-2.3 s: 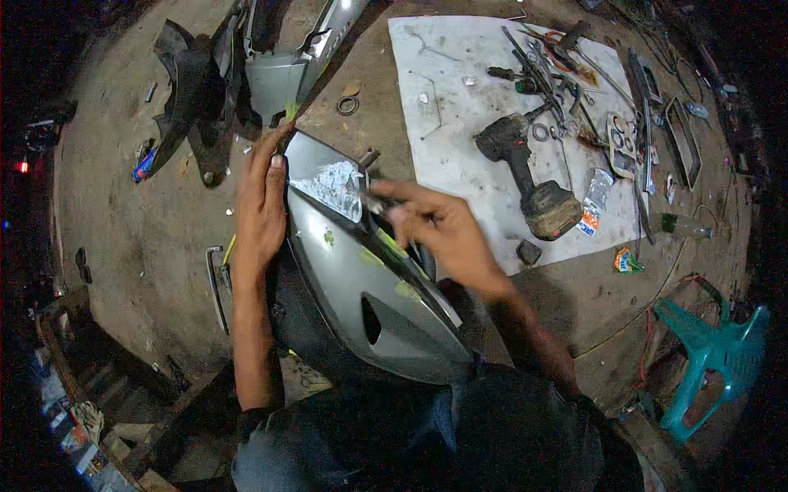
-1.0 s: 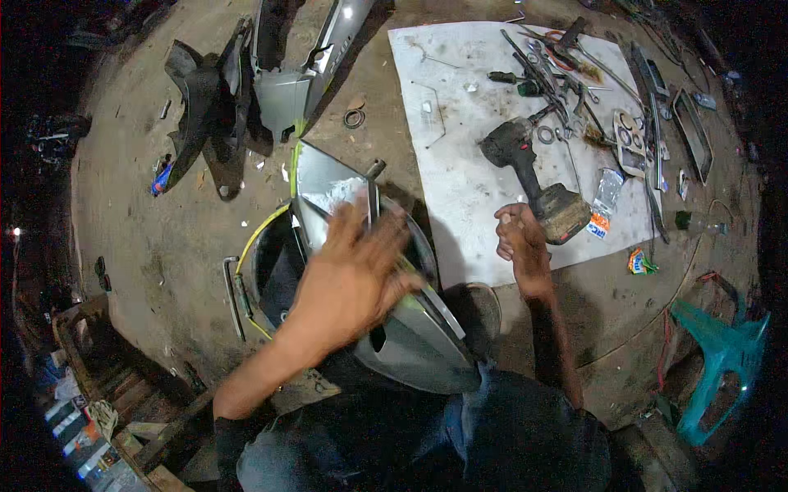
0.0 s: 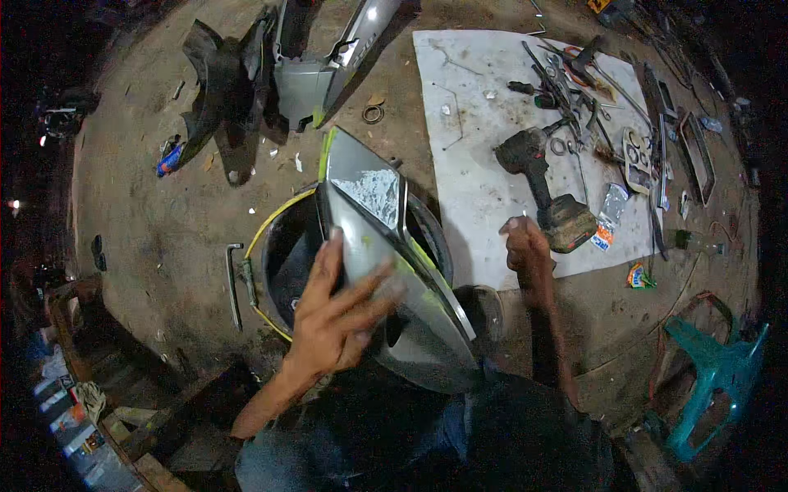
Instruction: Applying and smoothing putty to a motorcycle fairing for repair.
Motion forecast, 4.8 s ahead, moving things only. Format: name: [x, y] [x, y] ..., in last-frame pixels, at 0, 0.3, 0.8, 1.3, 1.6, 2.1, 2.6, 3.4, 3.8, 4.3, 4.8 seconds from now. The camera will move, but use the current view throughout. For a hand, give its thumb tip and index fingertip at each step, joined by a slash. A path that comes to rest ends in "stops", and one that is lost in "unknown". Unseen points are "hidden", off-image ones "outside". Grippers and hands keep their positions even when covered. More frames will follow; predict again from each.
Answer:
grey motorcycle fairing with white patch: [388, 261] [378, 263] [378, 268] [394, 294] [401, 295] stops
small thin metal blade: hidden hidden [426, 198] [517, 193] [513, 199] [499, 210] [500, 208] [503, 221] [448, 216] [442, 210] [441, 214]
left hand: [380, 327]/[379, 279] [283, 270]/[295, 239] [301, 186]/[295, 203] [335, 185]/[348, 204] [354, 188]/[364, 212] [351, 190]/[366, 223] [354, 188]/[361, 219] [351, 191]/[360, 218] [345, 192]/[354, 215] [353, 188]/[366, 227] [352, 187]/[371, 226]
right hand: [512, 223]/[503, 230] [505, 212]/[490, 213] [443, 203]/[426, 190] [508, 187]/[507, 185] [518, 198]/[507, 204] [505, 202]/[492, 207] [503, 204]/[499, 213] [509, 219]/[495, 203] [461, 229]/[454, 203] [451, 219]/[445, 206] [455, 222]/[447, 209]

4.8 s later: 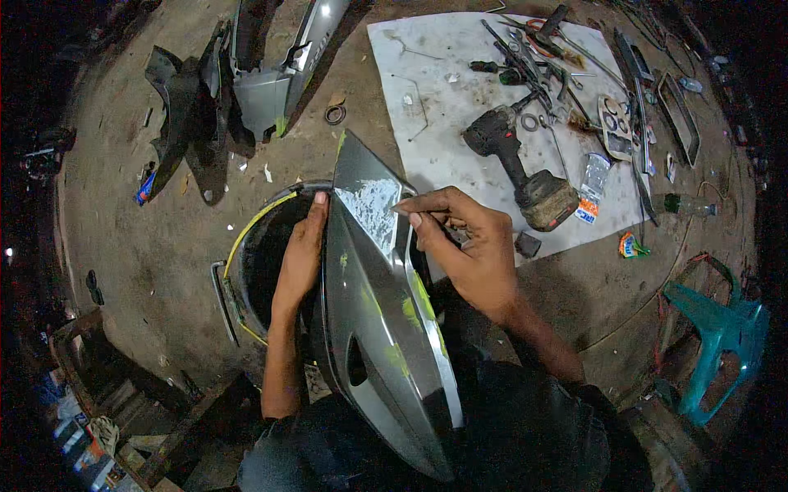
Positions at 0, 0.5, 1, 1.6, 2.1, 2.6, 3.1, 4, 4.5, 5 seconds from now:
small thin metal blade: [403, 212] [402, 210] [403, 221] [392, 253] [402, 210] [398, 224] [398, 231] [401, 246] [400, 245] [400, 230]
right hand: [417, 217]/[408, 205] [414, 220]/[405, 207] [415, 233]/[406, 217] [405, 257]/[396, 244] [414, 220]/[407, 203] [411, 234]/[402, 217] [412, 243]/[402, 225] [413, 259]/[403, 244] [413, 252]/[402, 240] [413, 234]/[402, 224]

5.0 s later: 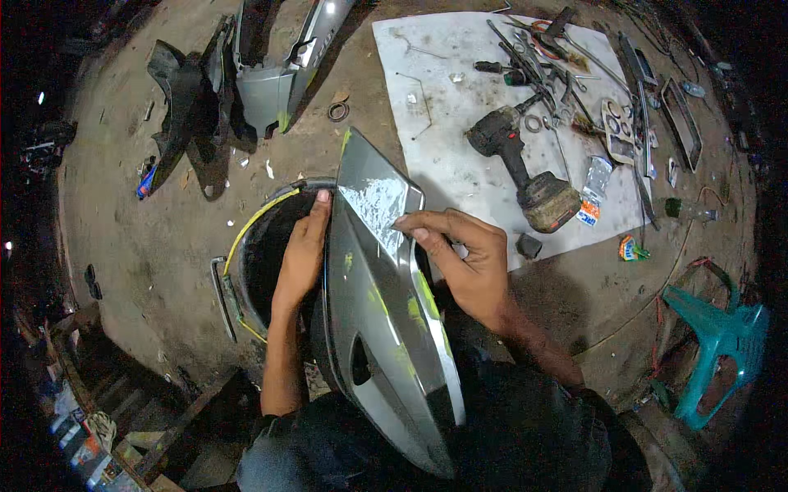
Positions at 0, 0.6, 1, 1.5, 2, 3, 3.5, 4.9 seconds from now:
right hand: [417, 233]/[406, 222] [417, 233]/[406, 222] [413, 247]/[400, 236] [418, 221]/[406, 207] [410, 236]/[399, 224] [413, 254]/[406, 239] [419, 254]/[410, 236] [420, 248]/[440, 199]

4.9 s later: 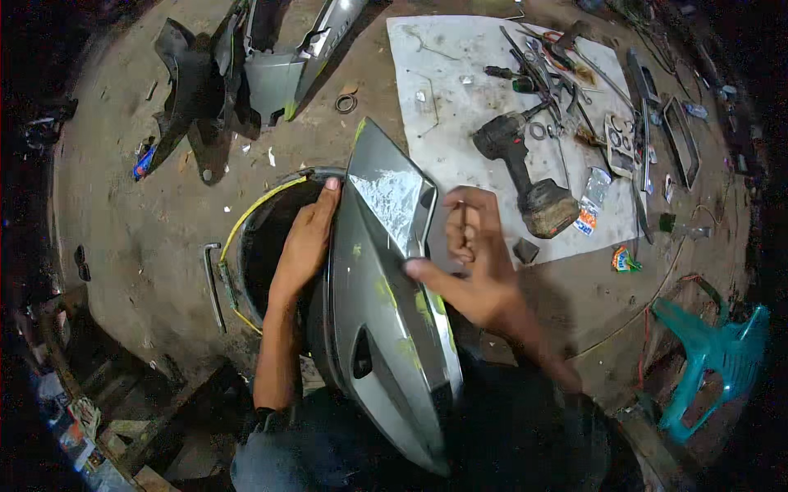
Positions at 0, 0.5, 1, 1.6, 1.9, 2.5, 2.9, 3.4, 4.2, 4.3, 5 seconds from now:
grey motorcycle fairing with white patch: [389, 288] [388, 288] [387, 288] [393, 287] [395, 285] [402, 278] [400, 275] [394, 274] [385, 262] stops
small thin metal blade: hidden hidden hidden hidden hidden hidden hidden [442, 199] [409, 173] [407, 172] [394, 174]
left hand: [330, 181]/[337, 224] [330, 179]/[344, 223] [331, 181]/[339, 225] [330, 179]/[337, 227] [336, 178]/[346, 220] [338, 174]/[345, 215] [342, 173]/[344, 221] [338, 172]/[341, 217] [327, 175]/[315, 200] stops
right hand: [427, 245]/[449, 197] [412, 242]/[411, 212] [423, 220]/[417, 187] [416, 276]/[398, 233] [418, 264]/[398, 210] [421, 270]/[394, 227] [411, 228]/[394, 192] [455, 185]/[450, 170] [416, 196]/[412, 162] [415, 194]/[412, 164] [407, 191]/[397, 167]

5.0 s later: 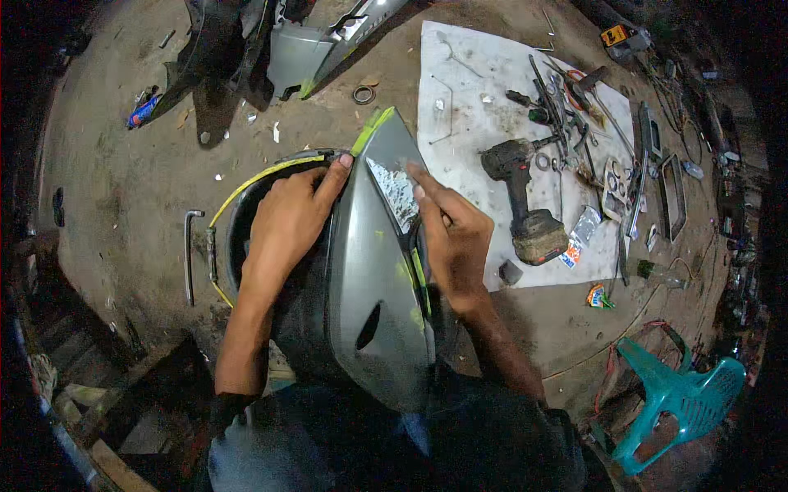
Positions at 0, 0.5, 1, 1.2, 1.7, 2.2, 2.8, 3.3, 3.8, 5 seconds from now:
small thin metal blade: [410, 176] [388, 193] [385, 192] [383, 196] [384, 193] [386, 200] [410, 168] [412, 165] [414, 174] [409, 173]
right hand: [419, 196]/[413, 169] [408, 206]/[399, 176] [398, 211]/[392, 180] [398, 216]/[392, 188] [399, 212]/[390, 188] [400, 220]/[394, 198] [420, 191]/[419, 167] [422, 190]/[421, 163] [425, 187]/[422, 159] [420, 188]/[414, 162]

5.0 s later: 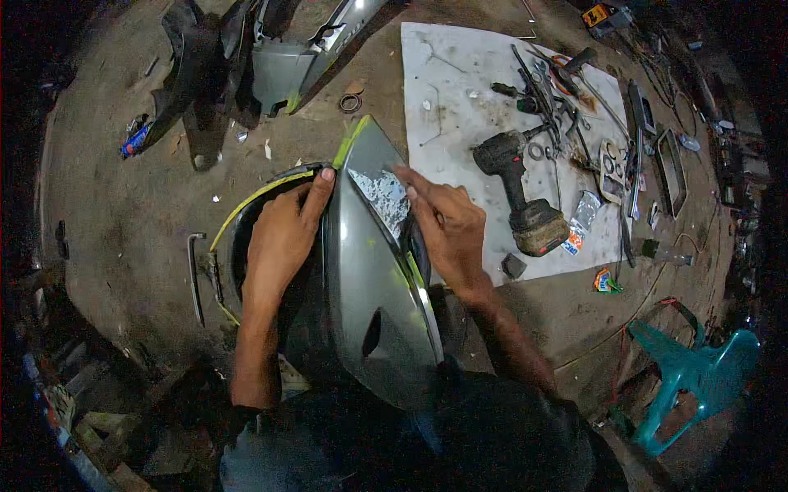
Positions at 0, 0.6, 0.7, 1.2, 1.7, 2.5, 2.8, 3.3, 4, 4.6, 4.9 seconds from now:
grey motorcycle fairing with white patch: [380, 263] [378, 264] [379, 265] [378, 265] [375, 267] [384, 277] [381, 270] [375, 268] [389, 291] [380, 278] [385, 277]
small thin metal blade: [399, 178] [393, 183] [402, 172] [381, 212] [381, 219] [497, 221] [486, 223] [478, 215] hidden hidden hidden
left hand: [327, 172]/[313, 195] [326, 172]/[309, 193] [327, 172]/[311, 193] [327, 173]/[312, 195] [322, 172]/[309, 198] [379, 260]/[354, 201] [414, 302]/[394, 256] [433, 322]/[416, 256] [432, 264]/[398, 196] [360, 180]/[349, 141] [361, 177]/[354, 142]
right hand: [411, 193]/[402, 167] [411, 198]/[402, 174] [412, 197]/[403, 172] [400, 224]/[387, 201] [399, 238]/[385, 207] [502, 220]/[491, 216] [494, 212]/[474, 215] [487, 210]/[476, 214] [477, 216]/[489, 198] [386, 224]/[457, 159] [391, 186]/[460, 132]

